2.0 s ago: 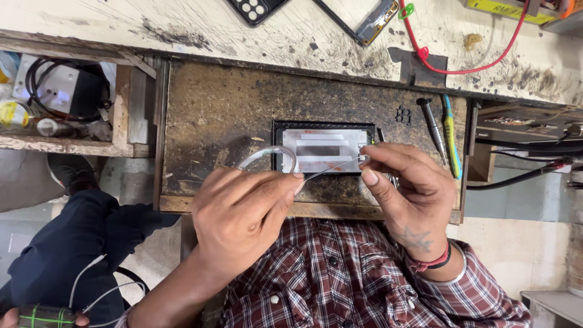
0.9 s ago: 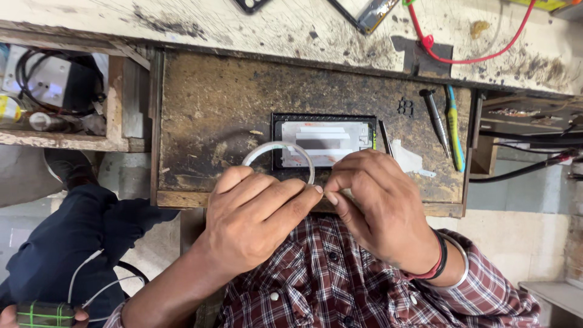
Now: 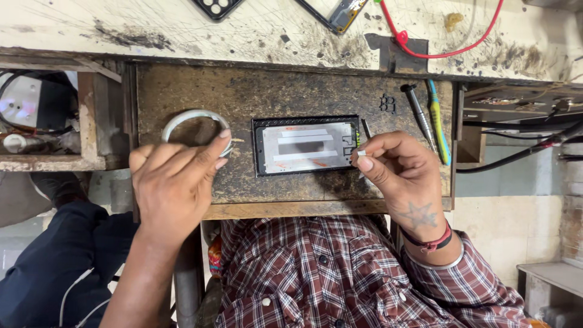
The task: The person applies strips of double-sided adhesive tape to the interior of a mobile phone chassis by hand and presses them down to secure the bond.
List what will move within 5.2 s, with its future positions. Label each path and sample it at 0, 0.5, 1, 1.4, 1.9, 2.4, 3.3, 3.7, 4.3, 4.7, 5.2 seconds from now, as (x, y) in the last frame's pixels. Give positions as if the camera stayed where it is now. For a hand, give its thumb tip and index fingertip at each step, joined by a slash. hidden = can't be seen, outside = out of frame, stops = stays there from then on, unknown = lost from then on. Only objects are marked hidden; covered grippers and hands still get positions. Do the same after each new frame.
white roll of double-sided tape: (196, 139) (200, 128) stops
thin white strip of adhesive tape: (361, 155) (351, 169) (342, 165) (323, 182) (303, 161) (314, 186) (315, 187) (312, 180) (307, 160) stops
left hand: (223, 160)/(227, 139) (301, 192)/(290, 165) (319, 185)/(314, 179) (298, 196)/(292, 192) (287, 191)/(280, 188) (290, 200)/(285, 195) (285, 192)/(274, 171) (287, 187)/(281, 183) (285, 167)/(278, 168) stops
right hand: (361, 160)/(365, 149) (372, 164)/(369, 154) (369, 164)/(368, 154) (350, 174)/(355, 160) (346, 182)/(350, 177) (342, 185)/(346, 178) (342, 191)/(347, 189) (339, 185)/(343, 183) (328, 161)/(337, 157) stops

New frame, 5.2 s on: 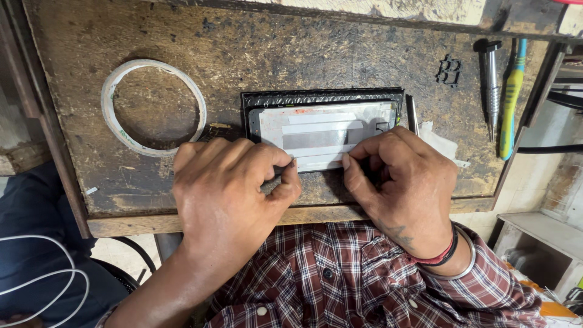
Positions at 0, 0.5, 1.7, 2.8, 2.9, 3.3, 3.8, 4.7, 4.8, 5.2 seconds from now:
left hand: (290, 165)/(277, 168) (292, 166)/(277, 167) (290, 175)/(282, 159) (310, 199)/(308, 163) (304, 198)/(298, 163) (312, 194)/(303, 158) (296, 193)/(290, 162) (292, 178)/(272, 100) (290, 176)/(268, 97) (261, 172)/(259, 153)
right hand: (345, 159)/(360, 157) (344, 159)/(361, 156) (365, 161)/(372, 152) (336, 182)/(331, 155) (348, 177)/(342, 152) (334, 184)/(329, 153) (350, 176)/(346, 150) (382, 167)/(378, 135) (385, 178)/(381, 149) (395, 171)/(411, 151)

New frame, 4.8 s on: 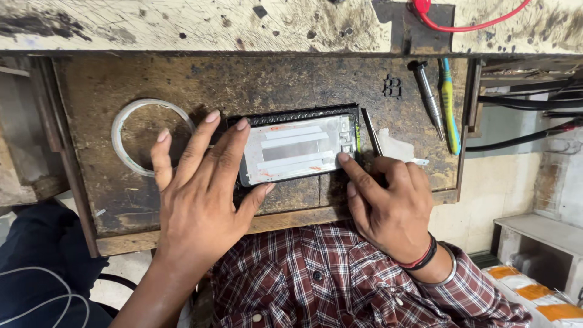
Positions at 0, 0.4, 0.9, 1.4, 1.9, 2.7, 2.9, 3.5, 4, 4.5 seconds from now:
mobile phone chassis: (295, 149) (295, 149) (295, 149) (295, 151) (285, 153) (291, 129) (294, 135) (296, 150) (289, 146) (290, 145)
left hand: (269, 189)/(240, 124) (241, 188)/(237, 170) (264, 196)/(233, 131) (257, 179)/(226, 118) (245, 180)/(229, 128) (242, 128)/(236, 106) (242, 125)/(239, 107) (244, 183)/(253, 149) (253, 190)/(254, 146) (261, 190)/(252, 143)
right hand: (353, 182)/(344, 157) (361, 175)/(371, 156) (363, 198)/(375, 189) (335, 179)/(332, 111) (331, 180)/(317, 119) (359, 145)/(350, 115) (368, 148)/(364, 129) (344, 174)/(346, 161) (343, 167)/(339, 159) (331, 176)/(339, 130)

